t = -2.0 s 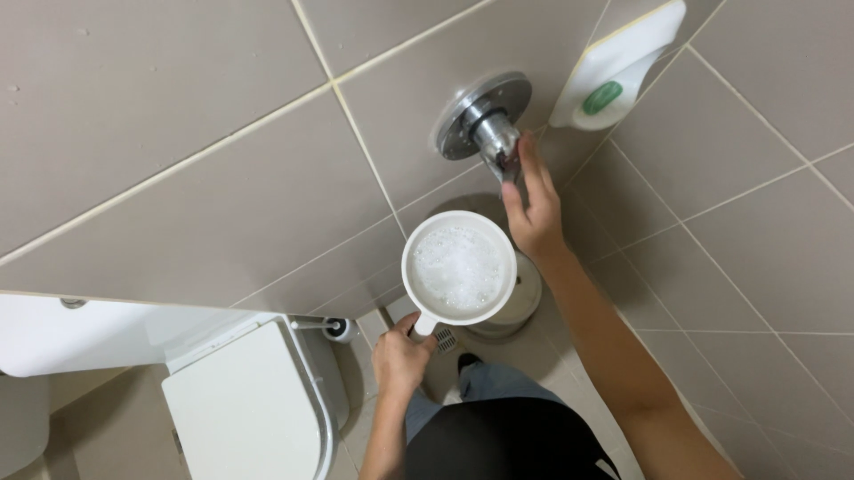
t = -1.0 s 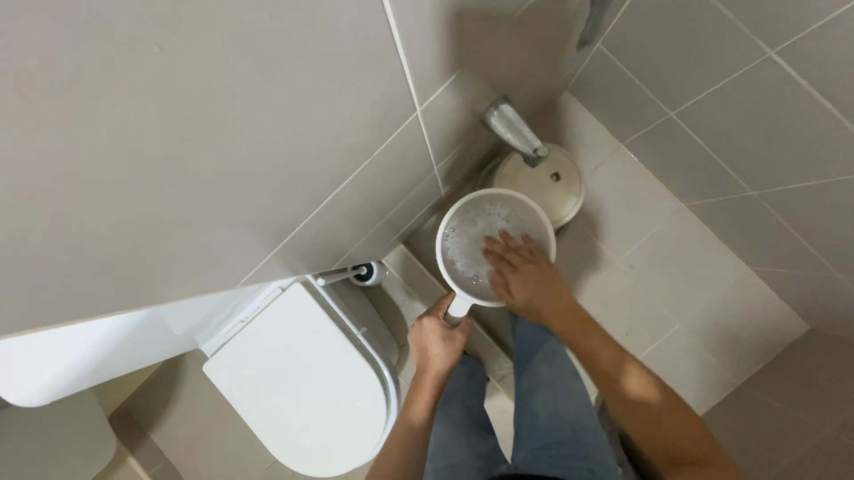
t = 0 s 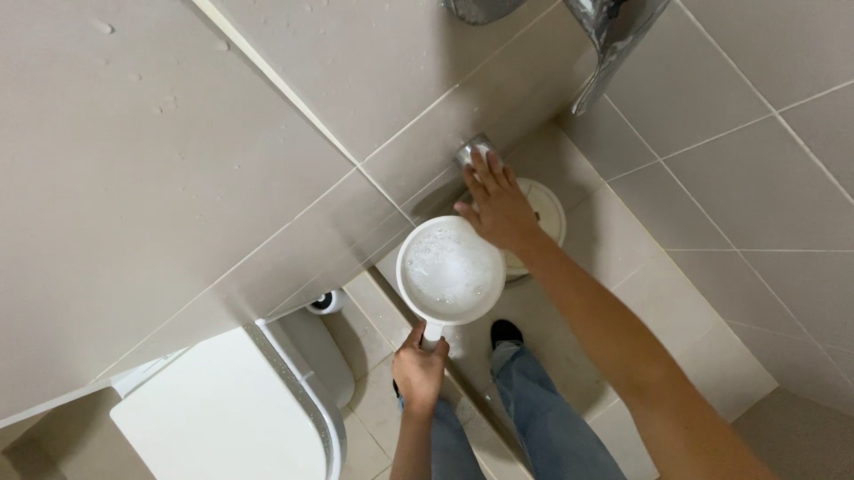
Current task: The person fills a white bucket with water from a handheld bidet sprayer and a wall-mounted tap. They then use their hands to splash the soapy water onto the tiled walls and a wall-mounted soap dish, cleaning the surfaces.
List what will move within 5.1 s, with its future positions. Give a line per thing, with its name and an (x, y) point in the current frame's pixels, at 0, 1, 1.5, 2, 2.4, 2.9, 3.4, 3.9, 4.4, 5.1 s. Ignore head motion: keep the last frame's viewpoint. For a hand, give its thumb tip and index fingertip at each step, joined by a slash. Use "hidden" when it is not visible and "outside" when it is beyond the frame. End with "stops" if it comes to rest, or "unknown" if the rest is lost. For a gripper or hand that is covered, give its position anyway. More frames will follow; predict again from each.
white plastic water dipper: (451, 271) (460, 256) (455, 265) (455, 261) (455, 261) (454, 259) (457, 259) (459, 255) (454, 264) (465, 259)
left hand: (441, 345)/(421, 326) (451, 330)/(436, 311) (443, 337)/(423, 319) (443, 336)/(422, 316) (443, 335)/(423, 317) (443, 333)/(422, 314) (446, 332)/(425, 311) (444, 326)/(429, 309) (442, 335)/(423, 318) (429, 330)/(443, 296)
right hand: (456, 206)/(469, 167) (456, 274)/(452, 224) (474, 227)/(472, 178) (482, 194)/(494, 150) (505, 203)/(503, 202) (511, 209)/(513, 199) (459, 214)/(460, 194) (457, 280)/(457, 262) (502, 210)/(507, 183) (511, 268)/(509, 255)

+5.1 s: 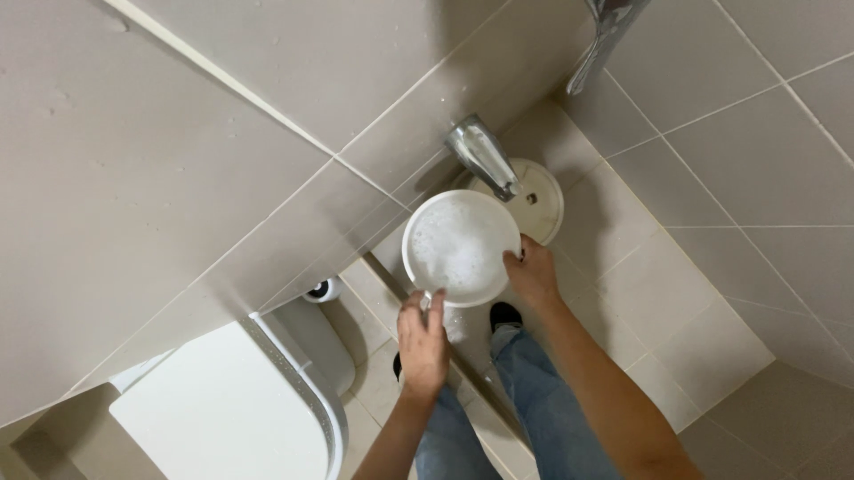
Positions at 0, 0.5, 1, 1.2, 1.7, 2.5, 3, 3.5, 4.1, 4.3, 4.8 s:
left hand: (426, 323)/(439, 288) (453, 297)/(460, 287) (434, 299)/(450, 272) (433, 297)/(446, 269) (429, 300)/(443, 272) (423, 302)/(435, 272) (418, 298)/(430, 268) (425, 296)/(435, 269) (427, 296)/(438, 269) (425, 295)/(436, 267) (418, 295)/(429, 267)
right hand: (510, 256)/(507, 242) (513, 256)/(511, 242) (516, 258)/(514, 246) (514, 257)/(515, 242) (447, 288)/(446, 246) (519, 215)/(515, 182) (527, 174)/(513, 172) (446, 282)/(438, 244) (452, 297)/(445, 242) (463, 297)/(458, 237) (501, 200)/(514, 175)

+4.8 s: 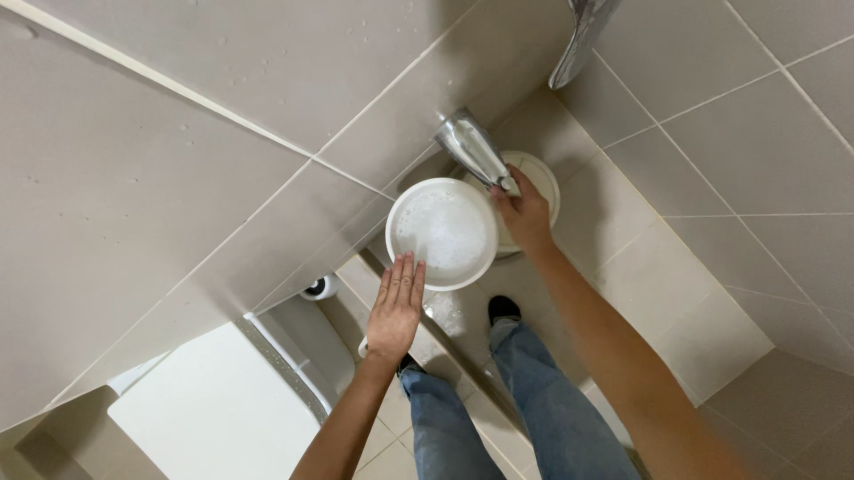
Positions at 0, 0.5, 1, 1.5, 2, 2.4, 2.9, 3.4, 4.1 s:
white plastic water dipper: (442, 233) (442, 236) (441, 235) (440, 234) (444, 232) (437, 233) (435, 232) (454, 232) (477, 225)
left hand: (413, 290)/(423, 262) (411, 293)/(422, 263) (411, 292)/(422, 262) (411, 292)/(421, 262) (413, 293)/(426, 261) (408, 293)/(419, 262) (411, 294)/(421, 262) (427, 301)/(430, 262) (443, 300)/(445, 256)
right hand: (495, 193)/(508, 167) (543, 174)/(522, 169) (527, 172)/(501, 166) (455, 194)/(466, 144) (441, 260)/(434, 238) (450, 183)/(452, 137) (447, 245)/(429, 217) (452, 268)/(444, 242) (460, 106)/(467, 26)

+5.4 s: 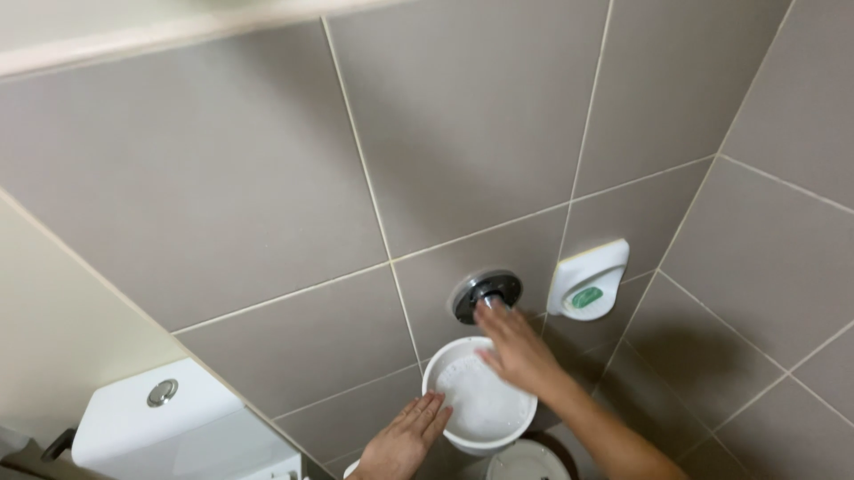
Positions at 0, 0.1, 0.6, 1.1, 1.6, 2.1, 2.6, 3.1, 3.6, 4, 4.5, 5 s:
white plastic water dipper: (479, 393) (478, 394) (467, 388) (459, 377) (458, 374) (466, 380) (470, 385) (467, 381) (462, 385) (466, 381) (475, 385) (506, 389)
left hand: (428, 439)/(445, 406) (430, 441)/(444, 407) (420, 443)/(434, 403) (415, 429)/(434, 400) (418, 424)/(435, 396) (427, 427)/(443, 402) (429, 432)/(446, 406) (429, 427)/(445, 404) (428, 429)/(444, 406) (428, 426)/(444, 405) (435, 430)/(450, 411) (469, 428)/(483, 411)
right hand: (477, 350)/(478, 313) (482, 332)/(484, 303) (504, 331)/(493, 311) (509, 342)/(502, 326) (506, 356)/(503, 347) (458, 409)/(456, 398) (474, 336)/(469, 306) (485, 327)/(515, 301) (442, 311)/(478, 270) (473, 277)/(531, 256) (474, 409)/(468, 399) (521, 386)/(514, 377)

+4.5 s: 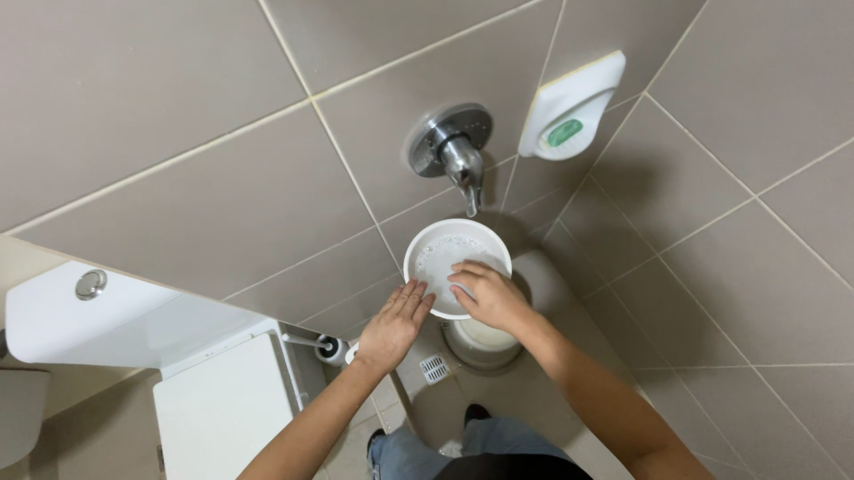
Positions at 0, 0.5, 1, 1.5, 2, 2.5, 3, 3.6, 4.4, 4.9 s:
white plastic water dipper: (456, 268) (488, 268) (524, 257) (548, 251) (547, 241) (457, 295) (292, 445) outside outside outside
green soap bar: (563, 132) (563, 132) (563, 132) (595, 112) (623, 140) (484, 304) outside outside (200, 455) (201, 478)
left hand: (417, 314)/(431, 296) (452, 309)/(465, 292) (489, 299)/(496, 277) (514, 286)/(522, 274) (528, 285)/(533, 270) (453, 351)/(454, 333) outside outside outside outside
right hand: (456, 291)/(448, 281) (502, 264)/(496, 256) (567, 177)/(563, 151) (570, 172)/(560, 149) (576, 170)/(568, 165) (485, 293)/(479, 283) (323, 439)/(314, 431) (239, 471)/(237, 456) (252, 432)/(235, 419) (238, 459)/(223, 436)

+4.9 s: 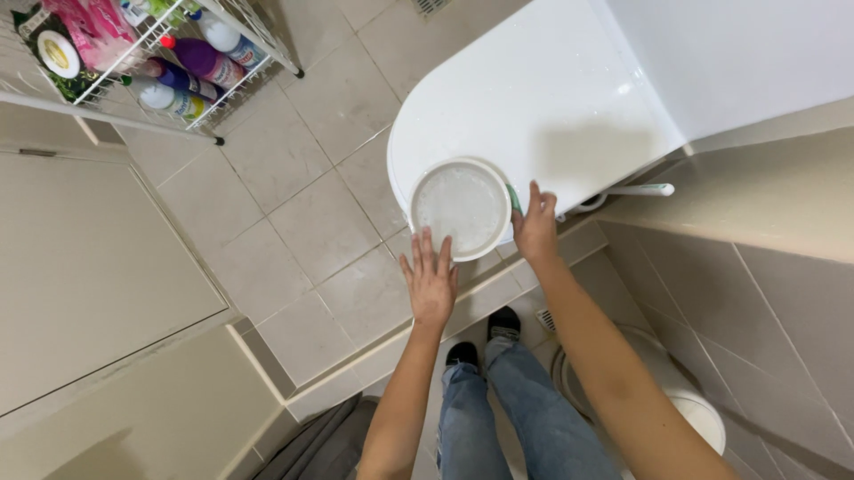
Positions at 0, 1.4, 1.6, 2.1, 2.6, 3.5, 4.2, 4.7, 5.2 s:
white plastic water dipper: (460, 209) (548, 312) (617, 374) outside outside outside outside outside outside
green soap bar: (514, 200) (550, 216) stops
left hand: (457, 270)/(449, 238) (476, 363)/(495, 330) (520, 408)/(553, 380) outside outside outside outside outside outside
right hand: (515, 210)/(533, 182) (523, 326)/(529, 287) (564, 378)/(578, 333) outside/(756, 472) outside outside outside outside outside

